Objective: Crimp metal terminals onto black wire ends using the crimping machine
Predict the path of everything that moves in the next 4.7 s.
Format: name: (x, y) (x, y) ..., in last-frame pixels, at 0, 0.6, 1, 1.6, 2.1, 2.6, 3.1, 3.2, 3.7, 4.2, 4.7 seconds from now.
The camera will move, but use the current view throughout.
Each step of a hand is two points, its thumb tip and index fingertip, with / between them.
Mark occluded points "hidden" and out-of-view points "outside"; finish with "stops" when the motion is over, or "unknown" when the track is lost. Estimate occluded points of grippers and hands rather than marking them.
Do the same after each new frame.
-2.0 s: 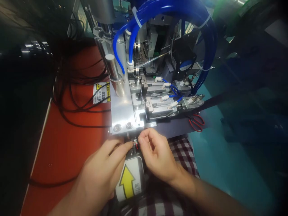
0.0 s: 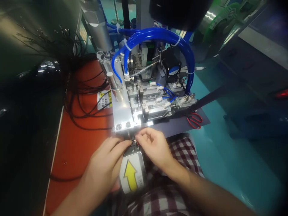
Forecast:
black cable with stripped wire ends: (68, 179) (69, 179) (70, 176) (76, 169) (81, 166) (87, 165) (79, 173) (76, 176) (70, 182) (113, 159) (91, 175)
left hand: (122, 150)/(130, 145) (122, 151)/(131, 145) (122, 152)/(130, 145) (121, 153)/(129, 144) (123, 153)/(131, 145) (122, 155)/(130, 143) (119, 153)/(128, 145) (119, 153)/(128, 144) (113, 153)/(122, 148) (102, 161)/(102, 156) (91, 171)/(108, 153)
right hand: (136, 136)/(138, 142) (140, 137)/(141, 142) (139, 143)/(143, 147) (142, 141)/(140, 147) (139, 140)/(141, 144) (139, 136)/(142, 145) (140, 136)/(143, 146) (139, 137)/(142, 145) (140, 135)/(143, 145) (140, 136)/(144, 146) (150, 140)/(149, 147)

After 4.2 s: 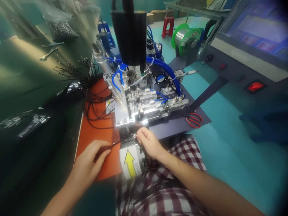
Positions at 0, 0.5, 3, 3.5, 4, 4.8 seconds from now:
black cable with stripped wire ends: (115, 145) (102, 151) (97, 138) stops
black cable with stripped wire ends: hidden hidden hidden hidden (76, 189) (75, 174)
left hand: (108, 149)/(109, 147) (101, 156)/(113, 146) (12, 205)/(6, 195) (14, 196)/(9, 188) (60, 179)/(80, 157) (125, 163)/(125, 170)
right hand: (137, 132)/(141, 140) (146, 135)/(146, 142) unknown

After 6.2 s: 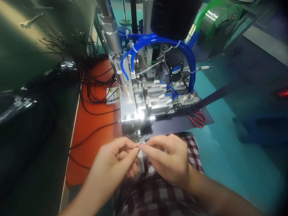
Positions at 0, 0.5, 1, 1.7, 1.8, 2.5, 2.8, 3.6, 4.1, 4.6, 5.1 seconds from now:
black cable with stripped wire ends: (81, 164) (84, 155) (82, 157) (83, 154) (83, 154) (82, 155) (83, 155) (82, 155) (81, 155) stops
left hand: (143, 150)/(137, 155) (140, 144)/(138, 142) (138, 143)/(135, 146) (138, 140)/(134, 150) (139, 141)/(134, 151) (137, 141)/(134, 150) (138, 143)/(136, 154) (137, 142)/(135, 149) (140, 144)/(136, 149) (137, 144)/(137, 148) (144, 152)/(137, 161)
right hand: (150, 146)/(142, 149) (139, 146)/(144, 148) (142, 148)/(143, 152) (138, 146)/(140, 145) (140, 142)/(142, 143) (135, 144)/(141, 149) (140, 138)/(145, 150) (138, 143)/(140, 150) (139, 142)/(140, 149) (137, 143)/(142, 149) (138, 147)/(141, 151)

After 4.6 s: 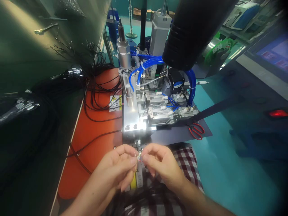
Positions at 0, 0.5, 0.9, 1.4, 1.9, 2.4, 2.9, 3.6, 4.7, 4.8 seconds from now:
left hand: (139, 156)/(137, 160) (145, 164)/(138, 174) (144, 156)/(138, 169) (142, 159)/(136, 169) (144, 163)/(138, 170) (146, 169)/(140, 176) (143, 164)/(138, 171) (143, 161)/(140, 167) stops
right hand: (140, 155)/(143, 161) (140, 158)/(143, 164) (144, 156)/(146, 158) (144, 163)/(146, 169) (141, 161)/(148, 165) (144, 165)/(148, 169) (145, 156)/(147, 161) (149, 164)/(147, 169) (143, 160)/(144, 164) (143, 161)/(144, 163)

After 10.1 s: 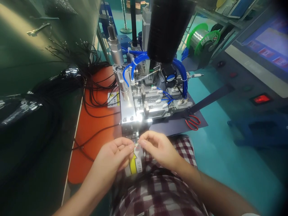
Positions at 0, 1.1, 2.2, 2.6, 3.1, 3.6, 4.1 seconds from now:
black cable with stripped wire ends: (86, 155) (88, 153) (92, 151) stops
left hand: (138, 144)/(135, 149) (131, 137)/(135, 137) (129, 139)/(136, 135) (127, 141)/(137, 135) (127, 143)/(136, 136) (128, 142)/(137, 134) (128, 141)/(137, 135)
right hand: (139, 142)/(139, 146) (140, 132)/(143, 137) (139, 131)/(141, 136) stops

